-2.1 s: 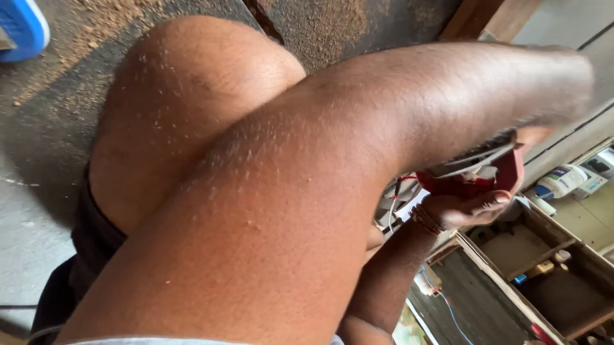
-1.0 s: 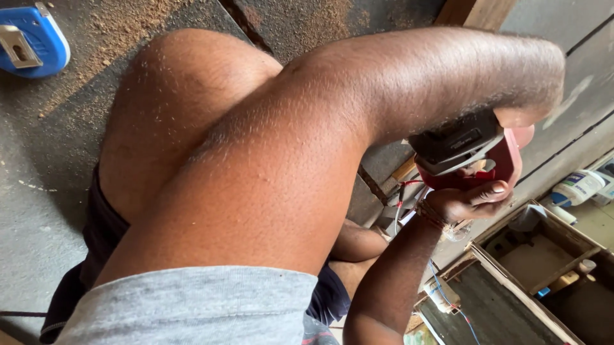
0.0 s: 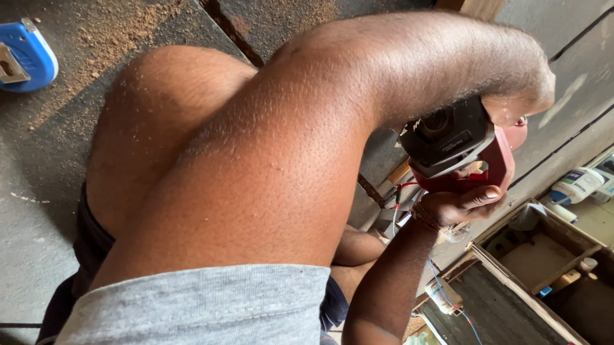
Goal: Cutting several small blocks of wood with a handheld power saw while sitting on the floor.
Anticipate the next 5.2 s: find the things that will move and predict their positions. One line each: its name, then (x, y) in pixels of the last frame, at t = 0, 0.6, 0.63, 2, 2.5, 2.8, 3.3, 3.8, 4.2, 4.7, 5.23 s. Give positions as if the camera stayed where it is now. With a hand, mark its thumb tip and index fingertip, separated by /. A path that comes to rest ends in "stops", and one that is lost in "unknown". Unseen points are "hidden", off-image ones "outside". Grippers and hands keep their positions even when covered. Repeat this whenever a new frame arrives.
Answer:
red handheld circular saw: (460, 151) (463, 143) (465, 143) (459, 137) (468, 143) (469, 146) (457, 100) (464, 112) (467, 113) (457, 226) (453, 241)
stacked brown wooden blocks: hidden (396, 113) (396, 113) (396, 113) (396, 113) (396, 113) (396, 113) (396, 113) (396, 113) outside outside
left hand: (542, 90)/(521, 97) (543, 90)/(493, 69) (544, 90)/(494, 69) (500, 66)/(483, 58) outside (508, 172)/(532, 160) (443, 107)/(457, 58) (446, 93)/(472, 62) (446, 92)/(472, 64) outside/(446, 26) (418, 9)/(460, 19)
right hand: (497, 194)/(496, 161) (501, 204)/(506, 175) (501, 204)/(507, 174) (495, 200)/(497, 169) (490, 199)/(491, 172) (480, 170)/(483, 144) (453, 114)/(449, 109) (461, 124)/(460, 121) (453, 125)/(464, 124) (473, 249)/(476, 221) (450, 272)/(448, 267)

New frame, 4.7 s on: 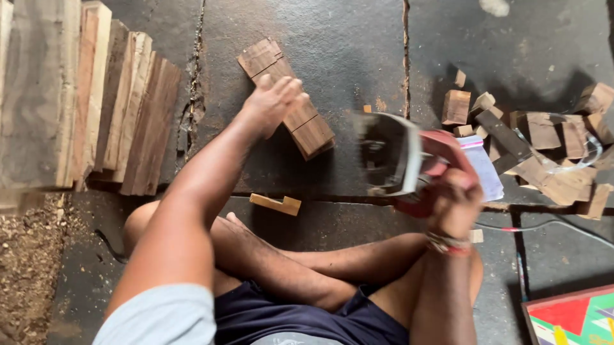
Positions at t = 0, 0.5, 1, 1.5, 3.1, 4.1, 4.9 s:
red handheld circular saw: (417, 165) (514, 163) (512, 168) (501, 161) hidden (469, 155) (410, 166)
stacked brown wooden blocks: (286, 100) (302, 81) (334, 39) (325, 38) (320, 165) stops
left hand: (269, 116)/(306, 95) (300, 101)/(327, 72) (326, 81)/(333, 35) (306, 82)/(299, 22) (165, 119)/(154, 96) (302, 154)/(322, 111) (315, 158)/(317, 111)
right hand: (446, 167)/(441, 143) (554, 193)/(552, 189) (547, 198)/(531, 196) (561, 192)/(522, 171) unknown

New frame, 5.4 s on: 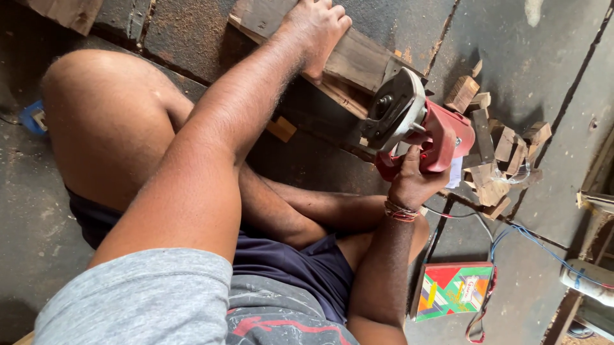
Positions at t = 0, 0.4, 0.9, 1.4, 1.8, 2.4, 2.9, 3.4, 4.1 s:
red handheld circular saw: (420, 125) (423, 116) (425, 101) (428, 90) (433, 76) (493, 122) (508, 165) (500, 149) (405, 125)
pale gray wooden block: (328, 46) (331, 49) (330, 49) (329, 49) (328, 50) (304, 49) (312, 40) stops
left hand: (311, 79)/(340, 17) (314, 79)/(340, 20) (316, 79)/(341, 22) (315, 78)/(340, 22) (315, 84)/(340, 23) (286, 60)/(309, 41) (279, 45)/(312, 29) (285, 36)/(305, 16) (292, 77)/(320, 5)
right hand: (416, 145)/(429, 139) (422, 137)/(435, 132) (429, 123)/(441, 118) (434, 110)/(440, 108) (441, 96)/(453, 89) (492, 151)/(522, 144) (512, 198)/(528, 197) (496, 184)/(526, 179) (407, 142)/(421, 133)

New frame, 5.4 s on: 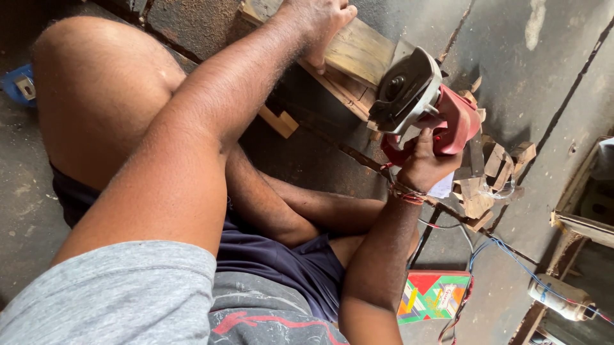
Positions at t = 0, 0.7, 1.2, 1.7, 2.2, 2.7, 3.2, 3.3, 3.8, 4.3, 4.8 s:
red handheld circular saw: (426, 105) (437, 76) (474, 59) (533, 195) (523, 199) (518, 188) (505, 186) (505, 185) (508, 192) (484, 160) (425, 132)
pale gray wooden block: (331, 40) (330, 39) (328, 38) (334, 10) (332, 17) (334, 31) (321, 43) (323, 47) (326, 31) (327, 35) (325, 42)
left hand: (317, 70)/(351, 4) (315, 71)/(351, 2) (299, 48)/outside (302, 26)/outside (298, 36)/outside (302, 58)/(342, 2) (280, 50)/(328, 8) (285, 45)/(331, 12) (315, 22)/(324, 8) (301, 77)/(341, 1) (316, 82)/(331, 8)
right hand: (427, 126)/(436, 125) (442, 98)/(455, 93) (488, 77)/(514, 61) (541, 231)/(537, 221) (531, 236)/(522, 230) (522, 219)/(521, 207) (507, 216)/(517, 203) (506, 216)/(521, 203) (507, 216)/(534, 201) (480, 186)/(505, 169) (420, 153)/(433, 147)

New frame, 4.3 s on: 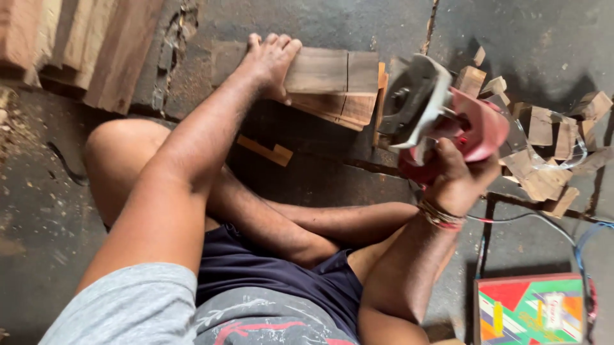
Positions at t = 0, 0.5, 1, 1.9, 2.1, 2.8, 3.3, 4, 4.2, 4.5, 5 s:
red handheld circular saw: (441, 117) (397, 114) (388, 109) (394, 84) (394, 77) (405, 33) (502, 117) (504, 133) (504, 130) (495, 129) (480, 122)
pale gray wooden block: (296, 70) (297, 76) (297, 77) (298, 76) (300, 75) (294, 74) (291, 47) (273, 50) (282, 63) (294, 61) (307, 42)
left hand: (287, 108)/(298, 42) (300, 108)/(293, 50) (304, 106)/(298, 50) (304, 106)/(299, 51) (306, 105)/(299, 51) (296, 105)/(296, 42) (272, 70)/(275, 31) (290, 85)/(265, 61) (299, 89)/(252, 59) (290, 104)/(288, 36) (301, 58)/(319, 16)
right hand: (443, 142)/(470, 119) (399, 134)/(411, 125) (391, 131)/(405, 117) (402, 104)/(415, 97) (403, 96)/(418, 87) (418, 43)/(437, 25) (510, 149)/(549, 139) (509, 165)/(542, 150) (505, 162)/(537, 147) (499, 156)/(537, 145) (486, 154)/(519, 135)

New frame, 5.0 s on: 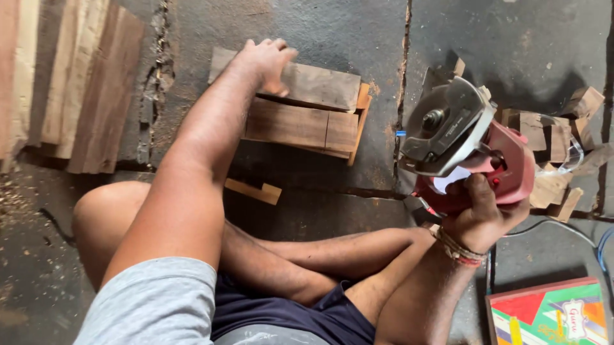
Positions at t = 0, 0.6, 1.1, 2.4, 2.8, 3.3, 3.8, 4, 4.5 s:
red handheld circular saw: (465, 144) (461, 130) (435, 137) (365, 144) (374, 128) (373, 110) (368, 95) (367, 71) (443, 129)
pale gray wooden block: (286, 80) (281, 72) (280, 111) (283, 119) (285, 115) (285, 115) (286, 117) (284, 120) (267, 121)
left hand: (282, 96)/(294, 54) (273, 95)/(296, 48) (276, 131)/(289, 83) (296, 147)/(284, 95) (297, 144)/(284, 96) (298, 146)/(282, 96) (297, 146)/(282, 96) (289, 151)/(282, 93) (247, 143)/(268, 112)
right hand: (477, 177)/(509, 152) (472, 163)/(499, 145) (446, 167)/(471, 144) (376, 163)/(390, 149) (386, 146)/(398, 137) (387, 128)/(396, 120) (381, 109)/(397, 90) (379, 83)/(393, 60) (448, 159)/(481, 138)

